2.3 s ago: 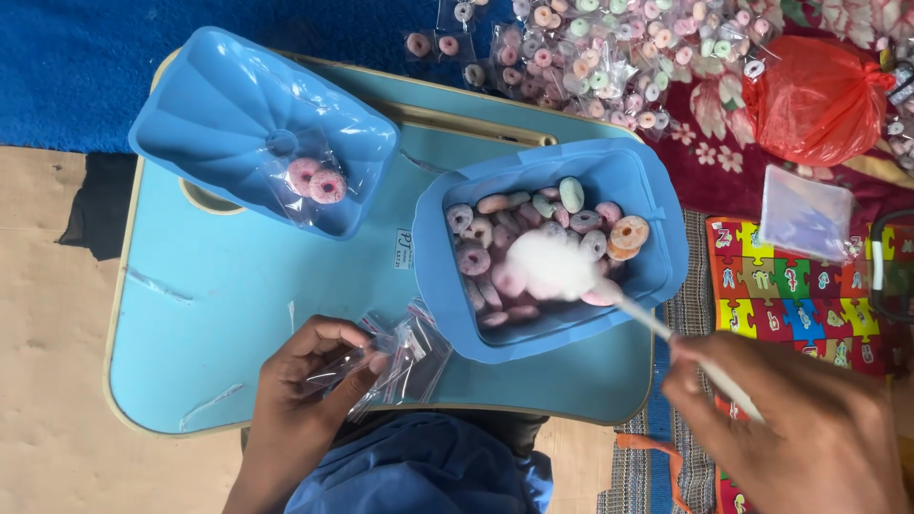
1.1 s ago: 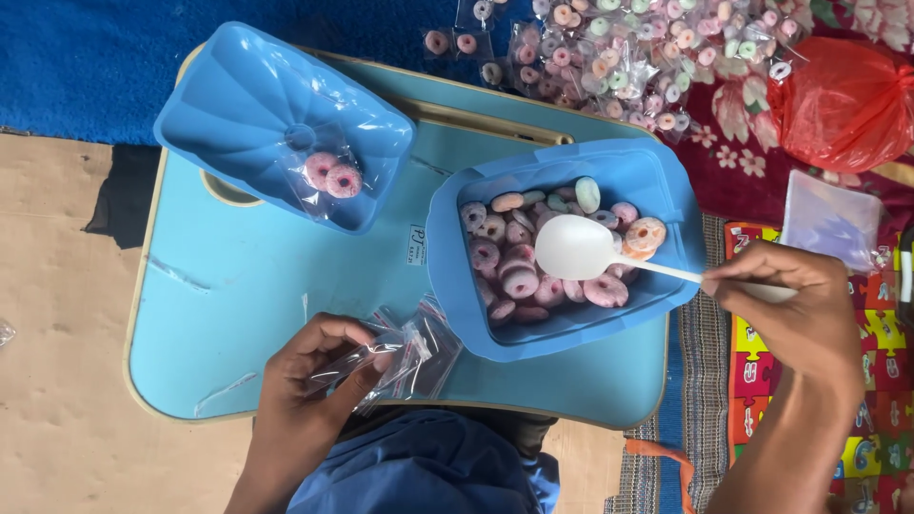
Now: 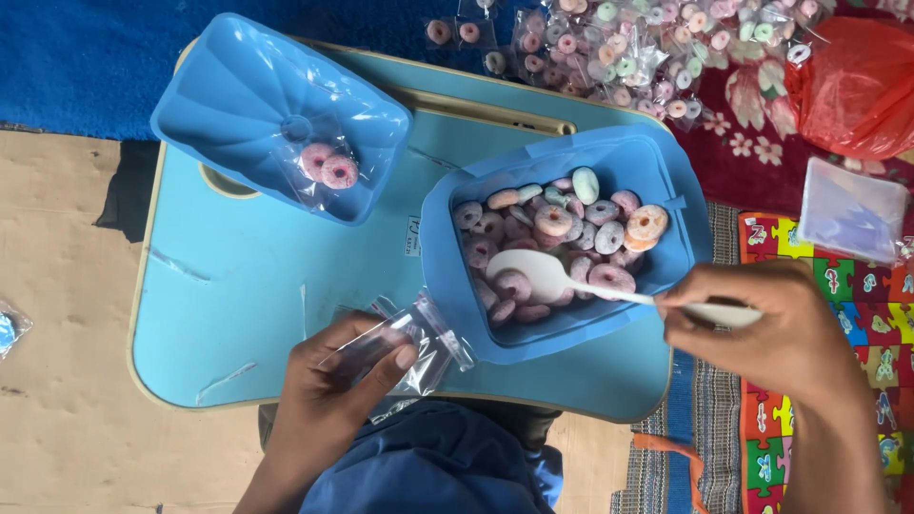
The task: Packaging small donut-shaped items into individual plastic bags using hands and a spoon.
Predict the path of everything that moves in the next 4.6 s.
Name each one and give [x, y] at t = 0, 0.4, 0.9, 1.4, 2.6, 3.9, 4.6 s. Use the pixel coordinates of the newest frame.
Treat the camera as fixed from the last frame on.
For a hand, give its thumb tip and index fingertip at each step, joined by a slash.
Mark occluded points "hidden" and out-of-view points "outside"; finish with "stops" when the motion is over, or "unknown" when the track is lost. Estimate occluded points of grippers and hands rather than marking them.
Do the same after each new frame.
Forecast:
white plastic spoon: [597, 291] [614, 266] [630, 324] [618, 339] [618, 332] [600, 252] [600, 252]
small clear plastic bag: [407, 347] [439, 347] [454, 358] [453, 346] [469, 346] [493, 401] [466, 377]
pale pink mini donut: [511, 286] [528, 259] [511, 311] [492, 319] [458, 347] [487, 416] hidden
left hand: [409, 350]/[403, 355] [437, 345]/[438, 372] [464, 340]/[470, 366] [463, 335]/[463, 280] [468, 341]/[487, 302] [489, 353]/[501, 351] [480, 369]/[491, 371]
right hand: [662, 322]/[667, 308] [690, 287]/[696, 277] [720, 365]/[732, 355] [708, 390]/[722, 382] [710, 394]/[723, 385] [521, 361]/[521, 364] [487, 373]/[491, 352]

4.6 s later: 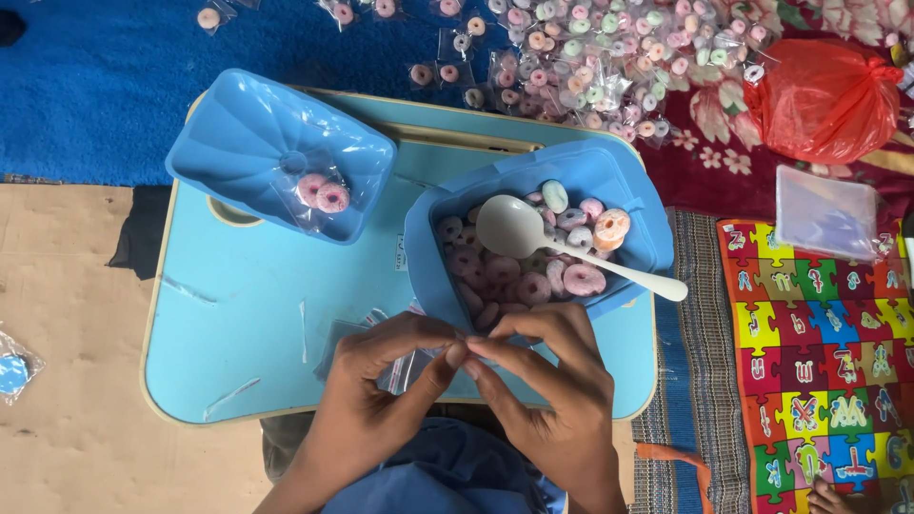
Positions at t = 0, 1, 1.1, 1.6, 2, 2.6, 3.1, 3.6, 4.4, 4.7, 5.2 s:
small clear plastic bag: [450, 360] [412, 383] [417, 381] [464, 398] [481, 394] [478, 431] [475, 411] [458, 410] [474, 429] [460, 405] [324, 185]
pale pink mini donut: hidden [401, 398] [408, 397] [464, 418] [478, 397] [481, 441] [475, 417] [462, 413] [482, 435] [465, 415] [332, 184]
left hand: [461, 352]/[472, 355] [387, 357]/[398, 377] [393, 356]/[403, 377] [442, 370]/[462, 386] [455, 387]/[469, 376] [448, 389]/[450, 398] [445, 389]/[447, 402] [476, 435]/[472, 387] [423, 404]/[424, 407] [441, 411]/[447, 356] [302, 170]/[294, 172]
right hand: [469, 357]/[470, 336] [741, 389]/[749, 407] [739, 408]/[786, 406] [597, 407]/[593, 373] [514, 377]/[507, 371] [520, 396]/[520, 394] [506, 406]/[522, 396] [497, 412]/[520, 391] [510, 400]/[518, 408] [488, 383]/[493, 393] [512, 386]/[511, 322]

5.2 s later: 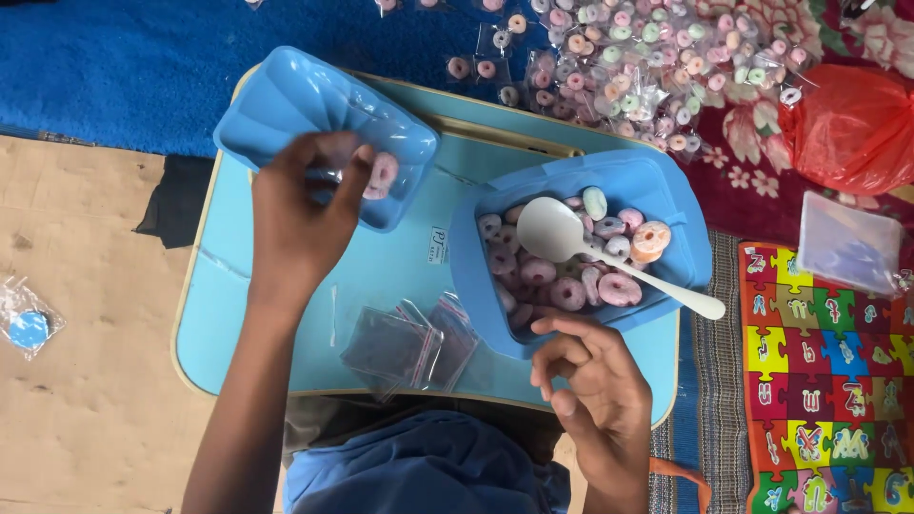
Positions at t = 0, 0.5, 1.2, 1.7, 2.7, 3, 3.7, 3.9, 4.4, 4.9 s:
white plastic spoon: [608, 260] [608, 260] [608, 260] [608, 260] [608, 260] [608, 260] [658, 269] [670, 265] [673, 257] [624, 240]
small clear plastic bag: [371, 171] [396, 154] stops
pale pink mini donut: [380, 171] [394, 155] stops
small clear plastic bag: hidden hidden [420, 344] [414, 353] [435, 355] [420, 358] [414, 352] [416, 352] [414, 351] [424, 347]
left hand: [359, 155]/[350, 156] [395, 352]/[389, 312] [409, 356]/[413, 351] [392, 336]/[407, 294] [434, 375]/[437, 370] [419, 374]/[411, 375] [417, 350]/[415, 349] [417, 349]/[416, 345] [414, 346]/[412, 344] [429, 348]/[429, 347]
right hand: [559, 390]/[555, 325] [511, 403]/[513, 425] [489, 433]/[488, 424] [474, 436]/[480, 430] [445, 371]/[445, 377] [575, 397]/[559, 391] [728, 319]/[745, 295] [745, 293]/[763, 271] [768, 274]/[765, 259] [707, 214]/[684, 227]

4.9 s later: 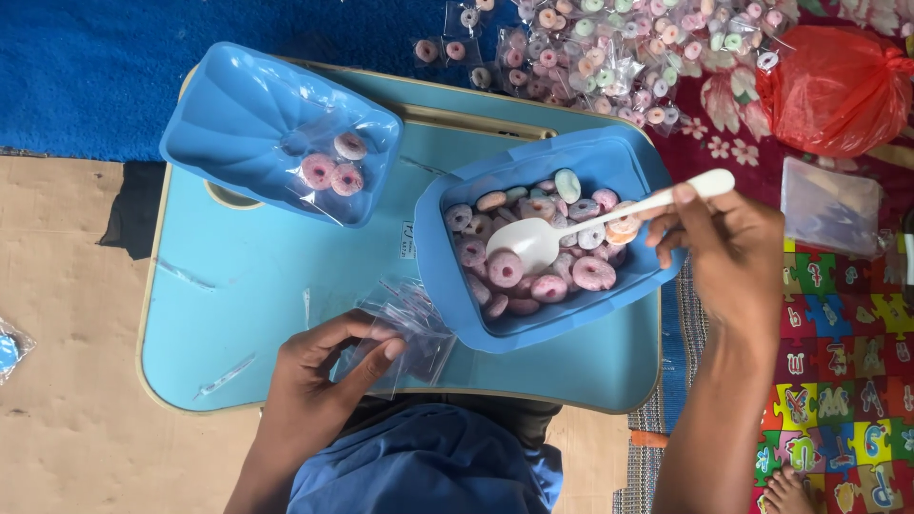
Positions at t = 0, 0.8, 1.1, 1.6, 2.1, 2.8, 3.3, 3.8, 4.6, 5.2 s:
white plastic spoon: [594, 221] [610, 276] [605, 281] [609, 287] [612, 295] [595, 302] [599, 313] [607, 315] [615, 303] [597, 312]
small clear plastic bag: [393, 347] [445, 381] [451, 376] [454, 382] [455, 386] [454, 387] [462, 392] [467, 400] [476, 402] [478, 413]
pink mini donut: [504, 268] [490, 316] [488, 318] [494, 322] [496, 332] [497, 325] [508, 341] [512, 338] [511, 341] [492, 348]
left hand: [398, 348]/[398, 346] [464, 356]/[453, 371] [463, 357]/[475, 356] [466, 361]/[475, 362] [467, 362]/[474, 357] [464, 366]/[461, 299] [471, 371]/[481, 335] [480, 383]/[489, 371] [474, 382]/[483, 371] [481, 378]/[482, 372]
right hand: [675, 190]/[654, 205] [735, 246]/[711, 261] [730, 252]/[705, 276] [733, 258]/[705, 279] [737, 264]/[712, 285] [720, 274]/[695, 297] [712, 278]/[684, 295] [727, 288]/[698, 298] [739, 277]/[714, 288] [716, 292]/[696, 306]

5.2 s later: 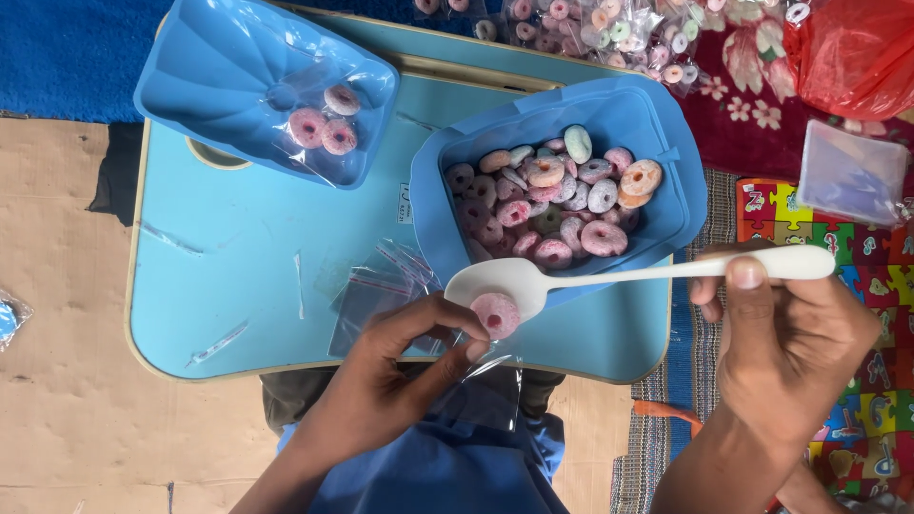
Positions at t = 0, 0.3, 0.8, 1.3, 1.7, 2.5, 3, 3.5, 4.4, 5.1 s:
white plastic spoon: [608, 277] [608, 285] [610, 290] [658, 264] [623, 186] stops
small clear plastic bag: [478, 383] [481, 381] [479, 385] [478, 341] [453, 337] [501, 351] [477, 370] [464, 389] [460, 388] [455, 375]
pink mini donut: [494, 316] [493, 318] [495, 334] [474, 346] [445, 348] [487, 360] [477, 379] [458, 400] [449, 399] [449, 387]
left hand: [482, 347]/[484, 341] [480, 341]/[486, 328] [487, 349]/[505, 318] [473, 338]/[474, 333] [450, 326]/[429, 266] [480, 326]/[490, 316] [487, 341]/[493, 346] [479, 356]/[482, 363] [444, 378]/[436, 395] [431, 362]/[425, 378]
right hand: [742, 256]/[717, 271] [747, 262]/[723, 281] [742, 259]/[722, 276] [827, 267]/[797, 283] [709, 231]/[702, 303] [554, 335]/[571, 335] [496, 346]/[497, 332] [488, 356]/[498, 363] [647, 322]/[636, 325] [708, 375]/[694, 392]

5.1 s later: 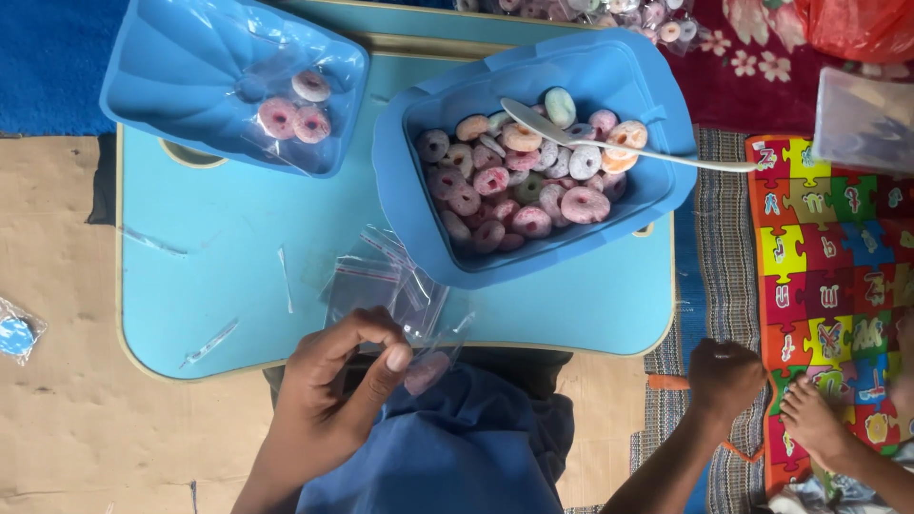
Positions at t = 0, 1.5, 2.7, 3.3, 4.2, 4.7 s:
small clear plastic bag: [431, 360] [478, 388] [477, 382] [490, 373] [485, 378] [329, 310]
pink mini donut: [426, 373] [478, 396] [478, 393] [489, 382] [485, 387] [327, 316]
left hand: [404, 348]/[401, 365] [440, 354]/[451, 345] [439, 379]/[460, 361] [486, 366]/[490, 360] [455, 385]/[448, 322] [300, 297]/[296, 295]
right hand: [721, 346]/[707, 365] [515, 354]/[508, 333] [513, 371]/[524, 357] [505, 371]/[531, 306] [509, 352]/[510, 350] [513, 345]/[512, 358]

